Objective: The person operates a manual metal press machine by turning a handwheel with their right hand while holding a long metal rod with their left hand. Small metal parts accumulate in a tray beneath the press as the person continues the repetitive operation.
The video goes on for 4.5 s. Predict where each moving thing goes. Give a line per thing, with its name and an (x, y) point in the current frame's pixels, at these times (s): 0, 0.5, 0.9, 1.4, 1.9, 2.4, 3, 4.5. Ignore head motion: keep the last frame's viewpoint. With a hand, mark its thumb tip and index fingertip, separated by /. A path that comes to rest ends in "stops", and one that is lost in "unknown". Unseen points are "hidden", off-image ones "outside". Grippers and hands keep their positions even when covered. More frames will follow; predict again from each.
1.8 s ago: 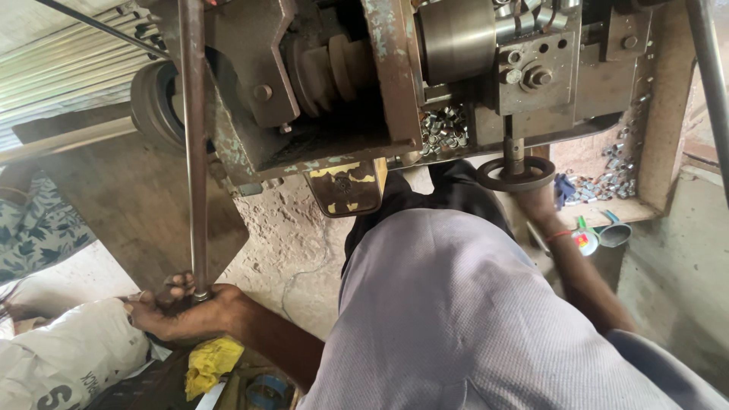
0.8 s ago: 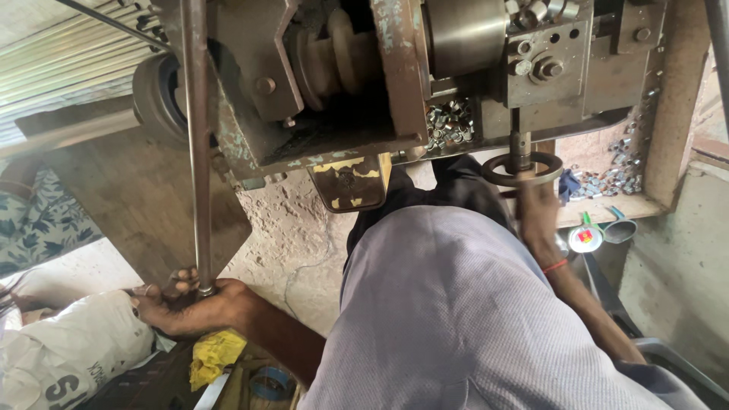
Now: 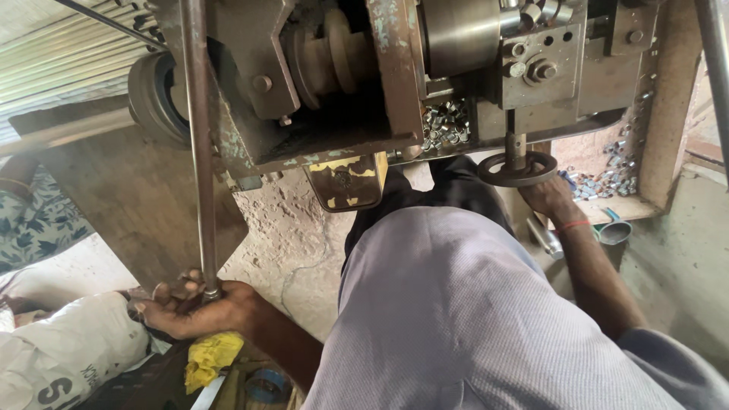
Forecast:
left hand: (136, 312)/(157, 291) (121, 312)/(125, 297) (126, 309)/(125, 294) (131, 308)/(142, 295) (134, 304)/(146, 289) (133, 313)/(141, 292) (136, 308)/(141, 292) (143, 306)/(163, 290)
right hand: (516, 176)/(507, 167) (498, 175)/(498, 169) (582, 159)/(535, 167) (562, 169)/(533, 169) (527, 197)/(518, 196) (486, 188)/(493, 181) (547, 168)/(521, 184) (518, 175)/(504, 170)

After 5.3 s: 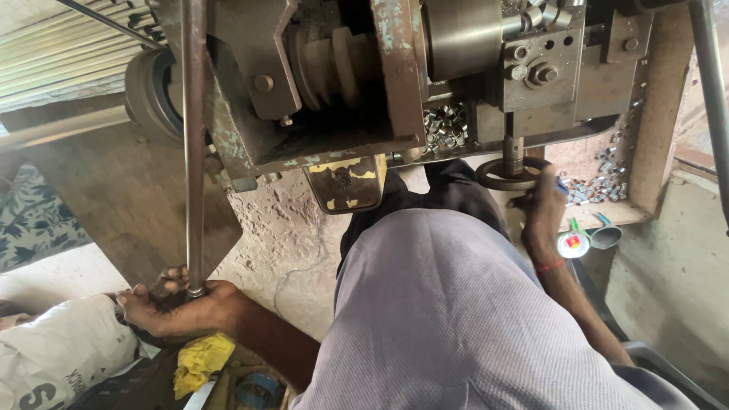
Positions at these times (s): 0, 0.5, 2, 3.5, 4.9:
right hand: (548, 169)/(517, 182) (577, 161)/(537, 192) (512, 177)/(512, 176) (499, 207)/(490, 202) (583, 163)/(538, 188)

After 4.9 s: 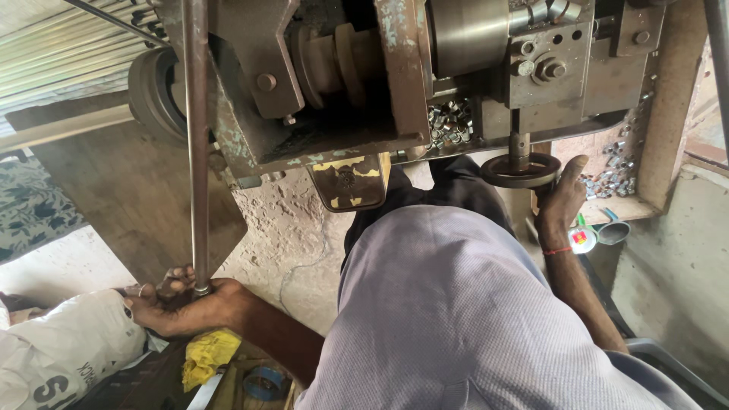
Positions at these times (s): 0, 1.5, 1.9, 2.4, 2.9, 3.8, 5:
right hand: (589, 158)/(544, 184) (530, 181)/(528, 168) (539, 170)/(518, 179) (586, 156)/(542, 185) (492, 173)/(492, 175) (520, 193)/(519, 172) (538, 173)/(518, 194)

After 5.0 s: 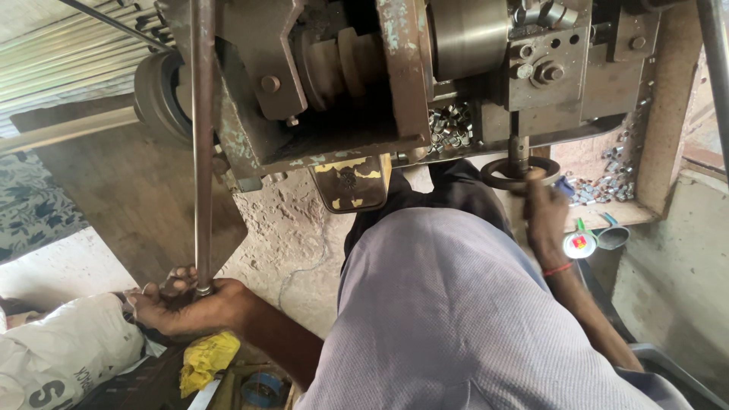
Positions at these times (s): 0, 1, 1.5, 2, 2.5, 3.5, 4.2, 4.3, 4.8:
right hand: (536, 174)/(516, 195) (483, 188)/(483, 183) (519, 182)/(504, 183) (587, 159)/(546, 184) (495, 175)/(492, 171) (533, 177)/(528, 169) (586, 159)/(545, 183) (588, 158)/(542, 176) (510, 174)/(511, 170)

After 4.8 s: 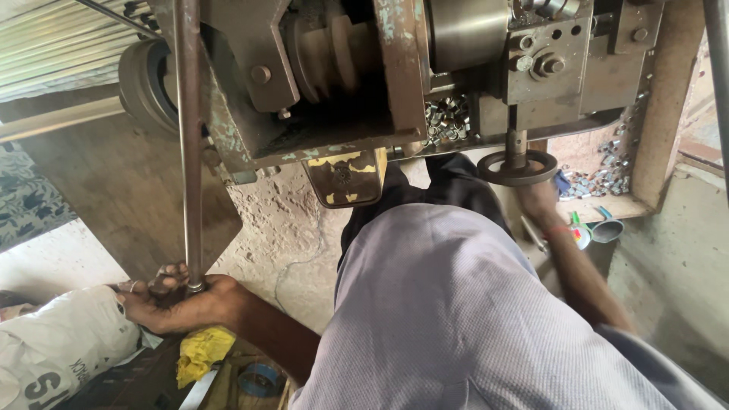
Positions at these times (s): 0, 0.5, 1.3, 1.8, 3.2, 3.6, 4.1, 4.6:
left hand: (124, 300)/(140, 283) (134, 309)/(154, 290) (124, 300)/(139, 284) (125, 302)/(142, 286) (117, 307)/(131, 287) stops
right hand: (509, 173)/(510, 169) (509, 173)/(499, 165) (542, 166)/(515, 183) (582, 157)/(540, 183) (524, 176)/(520, 161) (567, 162)/(528, 165) (553, 166)/(524, 173) (519, 193)/(505, 200)

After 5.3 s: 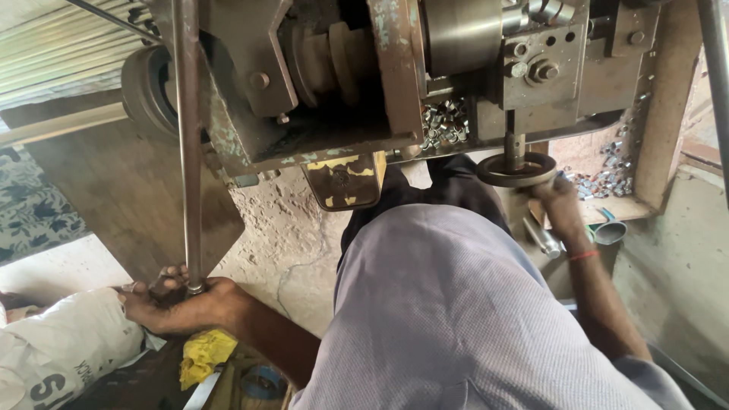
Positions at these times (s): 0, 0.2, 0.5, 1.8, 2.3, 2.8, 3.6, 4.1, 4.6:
left hand: (120, 300)/(138, 285) (119, 301)/(134, 285) (123, 302)/(135, 287) (133, 310)/(146, 290) (122, 300)/(134, 285) (123, 304)/(138, 286) (121, 303)/(138, 286) (135, 305)/(155, 288) (123, 302)/(139, 286)
right hand: (530, 187)/(524, 175) (478, 185)/(481, 175) (568, 161)/(530, 163) (506, 171)/(496, 172) (531, 186)/(521, 174) (573, 162)/(532, 160) (483, 176)/(482, 168) (508, 174)/(498, 165) (530, 172)/(526, 157)

